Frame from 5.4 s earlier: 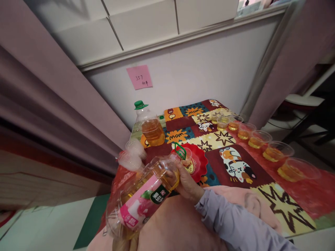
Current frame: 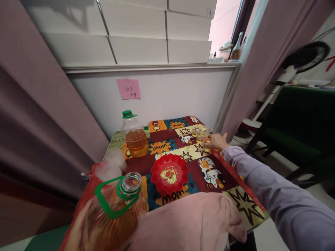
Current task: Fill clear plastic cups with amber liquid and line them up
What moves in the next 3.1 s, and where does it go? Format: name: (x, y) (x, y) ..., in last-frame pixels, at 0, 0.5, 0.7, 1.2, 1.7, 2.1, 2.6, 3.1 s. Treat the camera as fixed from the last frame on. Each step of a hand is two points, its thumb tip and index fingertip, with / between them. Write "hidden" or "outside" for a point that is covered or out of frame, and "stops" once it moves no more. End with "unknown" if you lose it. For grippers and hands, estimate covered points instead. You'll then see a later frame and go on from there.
clear plastic cup: hidden hidden hidden (110, 176) (110, 176) (109, 176) (156, 160) (171, 173)
right hand: (205, 144)/(209, 142) (203, 140)/(209, 143) (192, 140)/(193, 139) (115, 180)/(109, 178) (110, 179)/(108, 183) (109, 180)/(110, 179) (158, 160)/(158, 162) (171, 172)/(170, 172)

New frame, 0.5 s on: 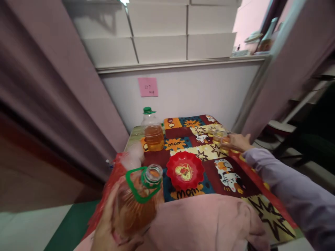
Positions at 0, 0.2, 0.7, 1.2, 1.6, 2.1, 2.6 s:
clear plastic cup: hidden hidden (131, 165) (131, 165) (130, 164) (172, 155) (185, 169)
right hand: (219, 140)/(226, 143) (208, 138)/(209, 137) (136, 168)/(130, 166) (130, 166)/(129, 170) (130, 167)/(131, 167) (173, 154)/(174, 157) (185, 167)/(184, 168)

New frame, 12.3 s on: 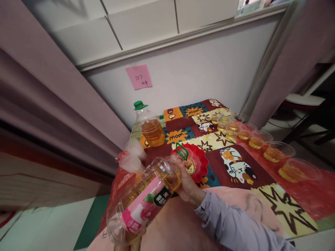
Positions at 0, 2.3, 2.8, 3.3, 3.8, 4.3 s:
large plastic bottle with pink label and green handle: (146, 200) (146, 199) (147, 198) (145, 202) (139, 204) (143, 204)
right hand: (176, 158)/(166, 162) (175, 159)/(166, 162) (173, 164)/(168, 159) (159, 180)/(155, 174) (167, 178)/(166, 155) (183, 163)/(185, 149)

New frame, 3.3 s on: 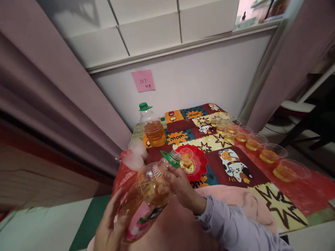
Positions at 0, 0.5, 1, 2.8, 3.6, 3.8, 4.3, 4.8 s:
large plastic bottle with pink label and green handle: (149, 195) (141, 198) (146, 199) hidden (148, 198) (148, 201) (146, 206) (146, 206)
clear plastic cup: (186, 158) (186, 158) (187, 158) (240, 139) (235, 149) stops
left hand: (125, 208)/(122, 190) (146, 223)/(118, 187) (150, 223)/(122, 187) unknown
right hand: (163, 172)/(158, 169) (170, 171)/(169, 152) (183, 162)/(185, 149) (234, 140)/(243, 138) (233, 134)/(240, 134) (196, 145)/(195, 143) (135, 167)/(131, 164) (135, 165)/(136, 168)

